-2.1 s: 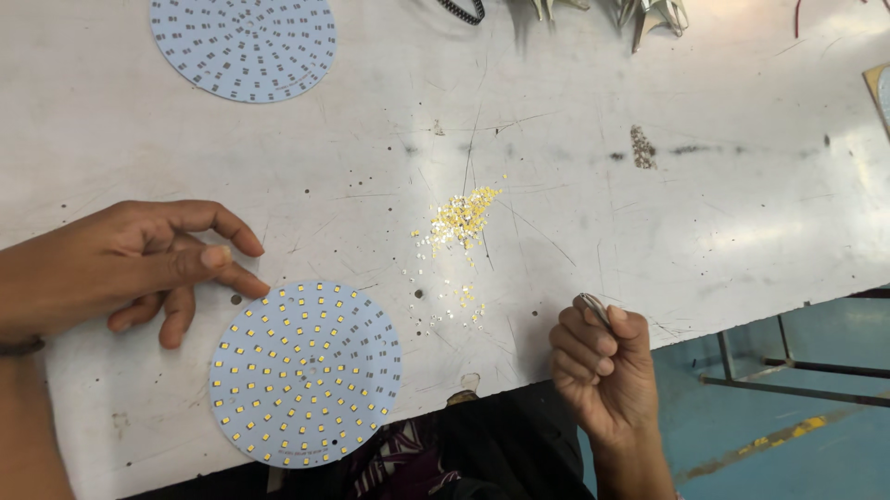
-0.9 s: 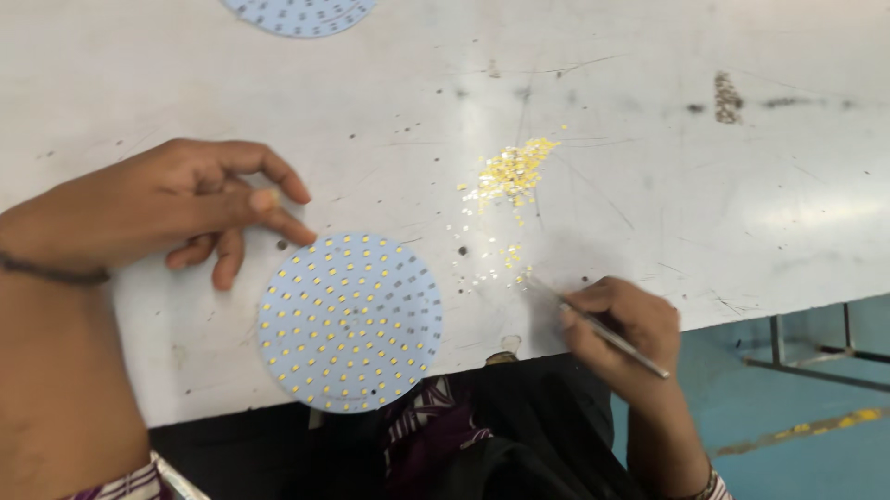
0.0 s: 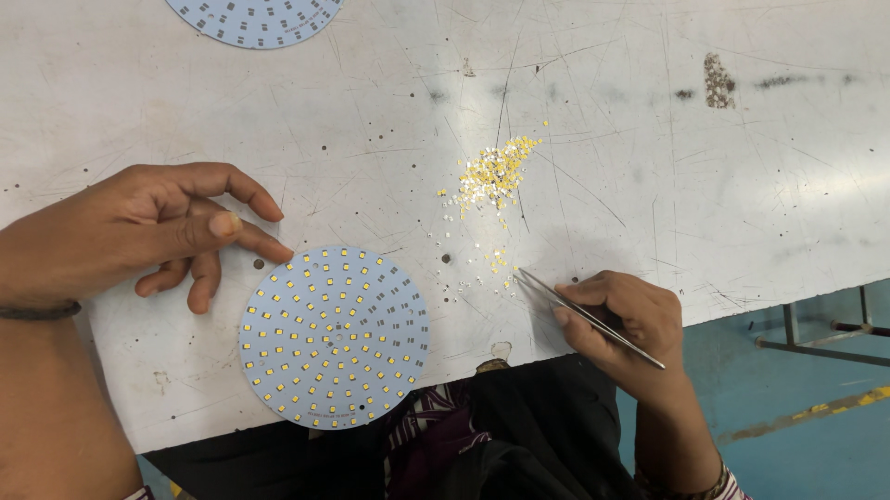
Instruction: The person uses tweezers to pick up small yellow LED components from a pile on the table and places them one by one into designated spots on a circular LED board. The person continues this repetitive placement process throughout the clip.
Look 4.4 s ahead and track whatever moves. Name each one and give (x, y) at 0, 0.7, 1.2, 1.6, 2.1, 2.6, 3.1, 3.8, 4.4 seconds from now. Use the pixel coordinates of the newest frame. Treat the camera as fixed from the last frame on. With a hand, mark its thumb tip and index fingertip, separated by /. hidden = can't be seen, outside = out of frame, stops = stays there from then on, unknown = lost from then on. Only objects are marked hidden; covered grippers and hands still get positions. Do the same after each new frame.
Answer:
metal tweezers: (591, 319) (503, 393) (566, 373) (583, 327) (571, 327) (569, 348) (516, 370) (605, 308) (593, 312)
left hand: (241, 217)/(264, 222) (237, 219)/(266, 225) (247, 219)/(280, 220) (241, 208)/(274, 211) (222, 212)/(253, 210) (240, 211)/(271, 212) (246, 215)/(272, 221) stops
right hand: (557, 307)/(567, 293) (469, 385)/(475, 372) (515, 356)/(527, 343) (547, 320)/(560, 308) (538, 319)/(555, 309) (526, 337)/(538, 329) (479, 371)/(484, 352) (571, 301)/(580, 293) (558, 308)/(570, 296)

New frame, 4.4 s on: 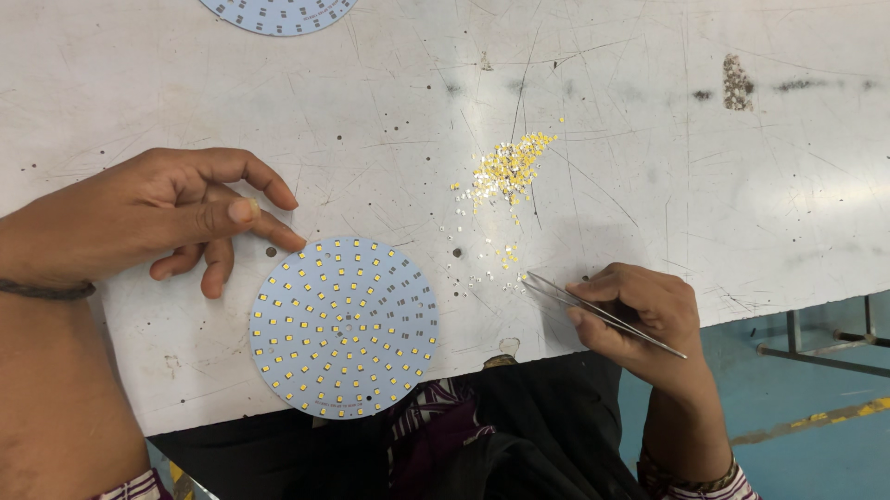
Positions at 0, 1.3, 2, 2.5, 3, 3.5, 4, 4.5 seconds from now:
metal tweezers: (605, 315) (489, 374) (581, 357) (462, 428) (470, 430) (579, 344) (581, 310) (561, 350)
left hand: (263, 209)/(290, 210) (257, 211)/(284, 212) (269, 213)/(296, 209) (272, 224)/(294, 213) (274, 217)/(297, 210) (283, 206)/(314, 210) (287, 213)/(313, 217) (274, 209)/(301, 203)
right hand: (569, 310)/(582, 298) (456, 371)/(464, 354) (536, 331)/(546, 330) (435, 405)/(455, 401) (444, 402)/(460, 392) (544, 309)/(564, 299) (549, 294)/(560, 280) (515, 335)/(525, 326)

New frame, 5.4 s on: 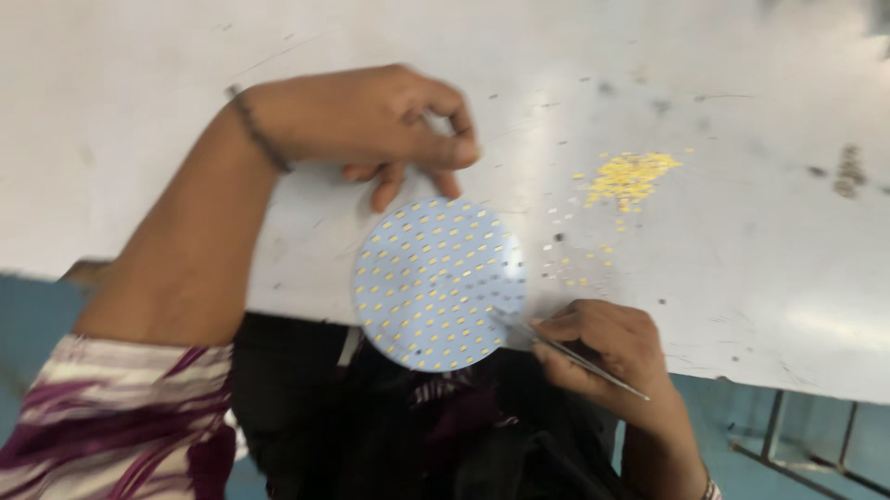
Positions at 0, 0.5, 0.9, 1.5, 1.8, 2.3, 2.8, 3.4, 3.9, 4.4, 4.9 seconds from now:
metal tweezers: (573, 356) (633, 321) (634, 324) (630, 320) (637, 339) (558, 390) (632, 350) (635, 345) (589, 375) (616, 380) (636, 347)
right hand: (541, 350)/(553, 334) (604, 304)/(613, 295) (598, 310)/(610, 298) (595, 310)/(609, 297) (599, 322)/(611, 317) (527, 365)/(548, 367) (594, 329)/(609, 328) (603, 322)/(618, 319) (557, 368)/(567, 352) (574, 358)/(591, 349) (606, 327)/(620, 317)

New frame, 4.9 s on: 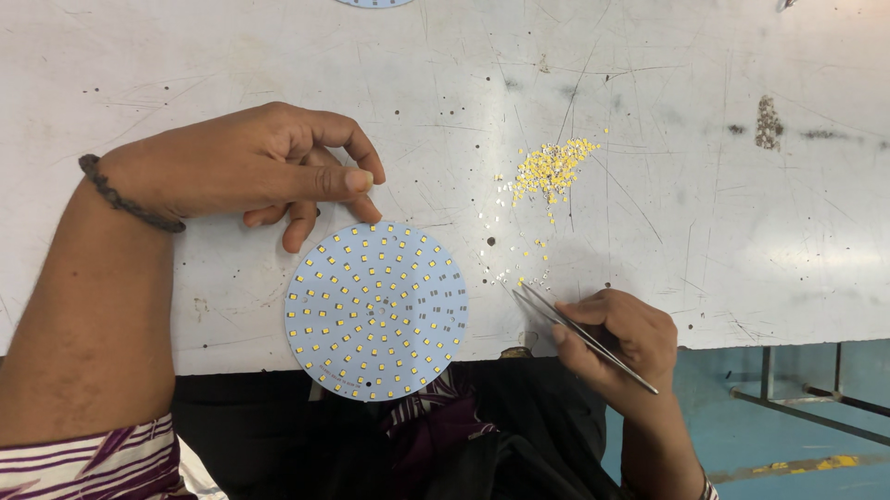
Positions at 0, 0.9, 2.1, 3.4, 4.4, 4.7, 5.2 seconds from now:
metal tweezers: (587, 339) (547, 350) (599, 317) (602, 323) (532, 364) (534, 363) (605, 307)
right hand: (555, 323)/(567, 311) (511, 356)/(516, 340) (565, 310)/(577, 298) (565, 312)/(578, 299) (497, 358)/(506, 343) (495, 358)/(503, 343) (574, 291)/(585, 287)

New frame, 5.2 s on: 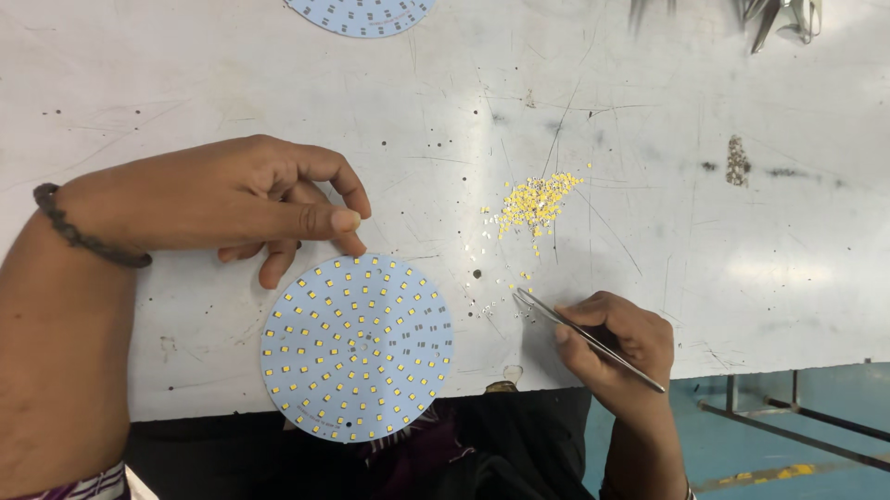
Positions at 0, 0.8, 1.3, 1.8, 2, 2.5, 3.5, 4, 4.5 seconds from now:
metal tweezers: (590, 340) (585, 352) (478, 423) (485, 419) (507, 378) (556, 334) (605, 344) (629, 311) (716, 277)
round pale blue board with yellow LEDs: (356, 347) (356, 347) (356, 347) (356, 347) (356, 347) (356, 347) (236, 353) (294, 337) (342, 341)
left hand: (362, 224)/(355, 223) (356, 234)/(363, 225) (382, 262)/(370, 241) (380, 254)/(368, 236) (290, 189)/(321, 170) (280, 478)/(329, 413) (142, 463)/(193, 408) (166, 417)/(255, 432) unknown
right hand: (559, 325)/(569, 320) (544, 340)/(553, 331) (442, 404)/(456, 390) (452, 404)/(462, 387) (480, 372)/(487, 356) (547, 329)/(540, 324) (589, 339)/(579, 327) (612, 294)/(608, 290) (701, 266)/(698, 241)

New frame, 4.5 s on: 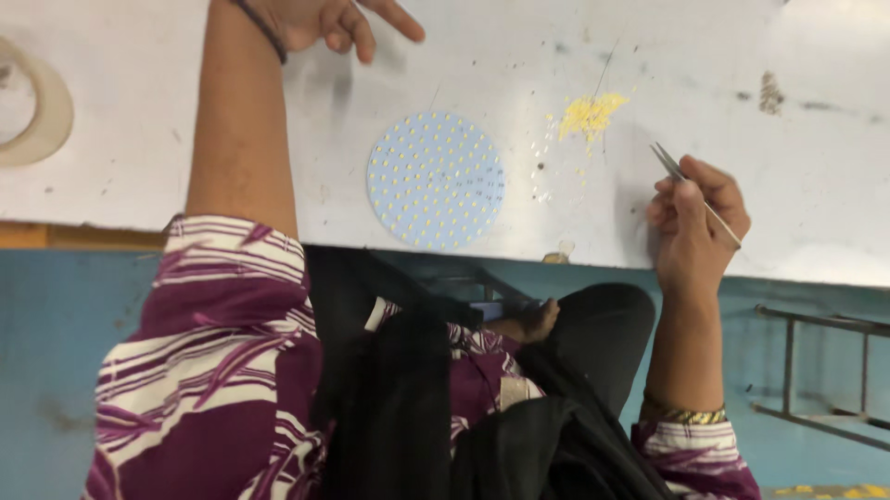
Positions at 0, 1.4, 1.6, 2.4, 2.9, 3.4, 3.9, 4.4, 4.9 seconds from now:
metal tweezers: (697, 196) (670, 175) (670, 179) (671, 174) (677, 173) (659, 183) (661, 208) (626, 239) (578, 295)
right hand: (682, 186)/(680, 172) (674, 167)/(648, 154) (670, 168)/(661, 150) (647, 160)/(660, 148) (682, 158)/(664, 147) (644, 166)/(642, 144) (651, 187)/(648, 170) (615, 234)/(602, 214) (554, 280)/(560, 264)

